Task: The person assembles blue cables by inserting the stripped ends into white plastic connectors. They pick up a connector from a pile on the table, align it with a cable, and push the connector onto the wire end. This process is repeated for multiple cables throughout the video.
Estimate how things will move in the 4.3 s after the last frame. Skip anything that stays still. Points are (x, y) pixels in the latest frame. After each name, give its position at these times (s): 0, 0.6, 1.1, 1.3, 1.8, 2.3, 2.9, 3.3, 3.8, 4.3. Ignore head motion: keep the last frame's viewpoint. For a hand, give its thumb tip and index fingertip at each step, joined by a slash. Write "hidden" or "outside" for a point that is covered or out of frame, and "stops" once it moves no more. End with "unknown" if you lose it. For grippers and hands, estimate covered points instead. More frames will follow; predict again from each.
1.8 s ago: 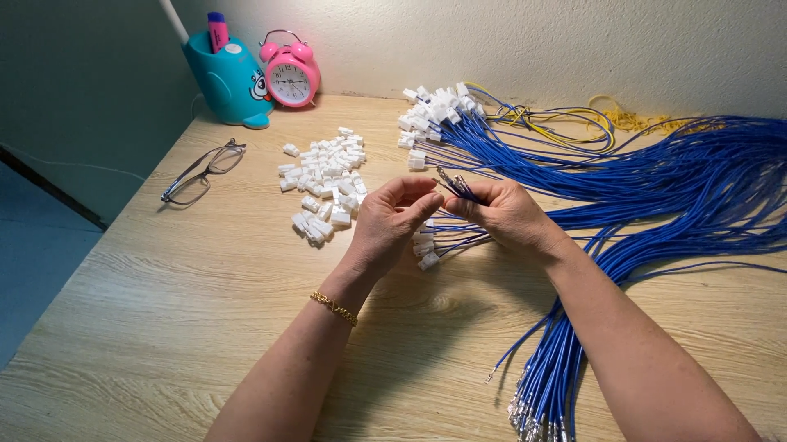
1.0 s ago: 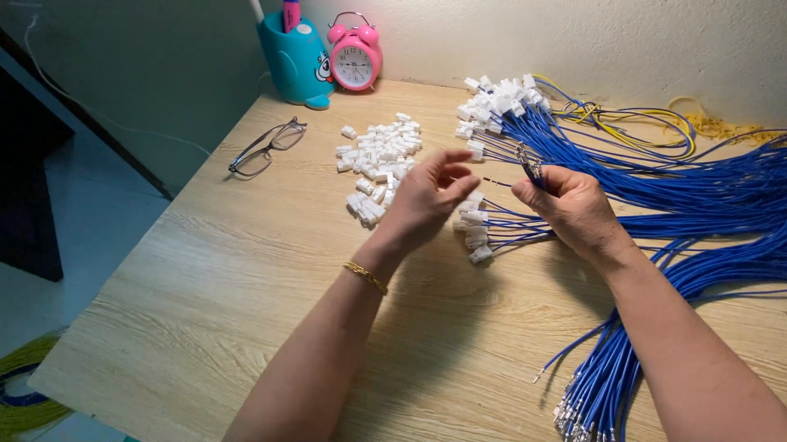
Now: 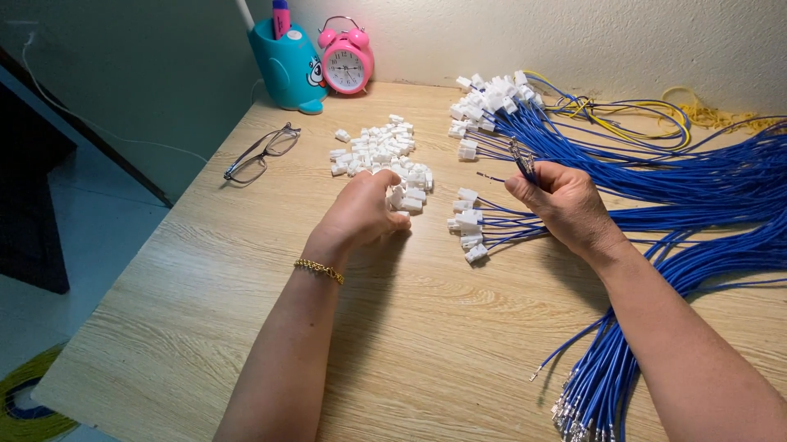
bunch of blue cables with metal terminals: (528, 171) (529, 172) (528, 177) (529, 180) (534, 184) (533, 185) (529, 189) (533, 185) (532, 185) (521, 186)
white plastic connector: hidden (433, 218) (442, 203) (461, 190) (467, 193) (469, 194) (478, 199) stops
left hand: (412, 229)/(397, 182) (397, 223)/(391, 184) (439, 211)/(436, 202) (464, 198)/(462, 193) (459, 195)/(467, 189) (463, 196)/(468, 190) (472, 198)/(475, 192) stops
right hand: (509, 180)/(515, 192) (510, 181)/(515, 193) (502, 187)/(506, 193) (503, 193)/(507, 195) (505, 197)/(508, 197) (505, 200)/(512, 203) (504, 205)/(507, 206) (505, 199)/(508, 199) (503, 198)/(507, 198) (497, 194)/(500, 201)

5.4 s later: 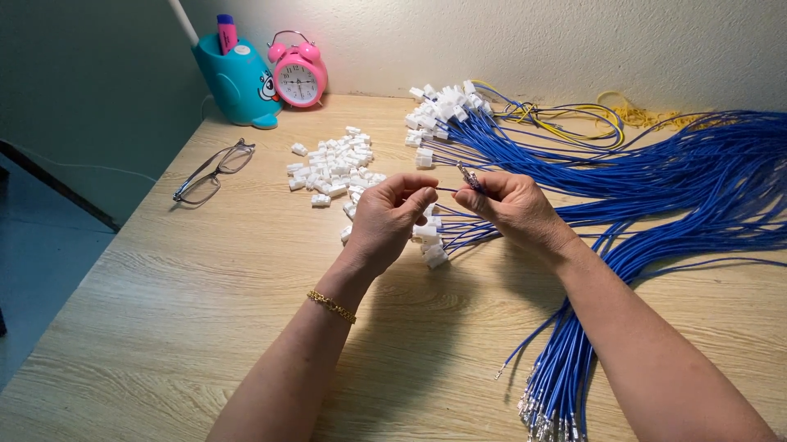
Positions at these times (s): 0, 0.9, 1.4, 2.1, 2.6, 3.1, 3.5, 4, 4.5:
bunch of blue cables with metal terminals: (477, 187) (478, 182) (479, 183) (479, 190) (489, 182) (493, 183) (497, 181) (497, 181) (491, 186)
white plastic connector: hidden (354, 226) (407, 195) (416, 199) (423, 201) (430, 196) (423, 191) (431, 193) (438, 198)
left hand: (432, 189)/(435, 180) (361, 244)/(348, 228) (414, 201)/(411, 185) (435, 200)/(437, 198) (437, 210)/(436, 194) (428, 188)/(438, 177) (425, 194)/(424, 177) (430, 198)/(430, 179) (433, 199)/(434, 184)

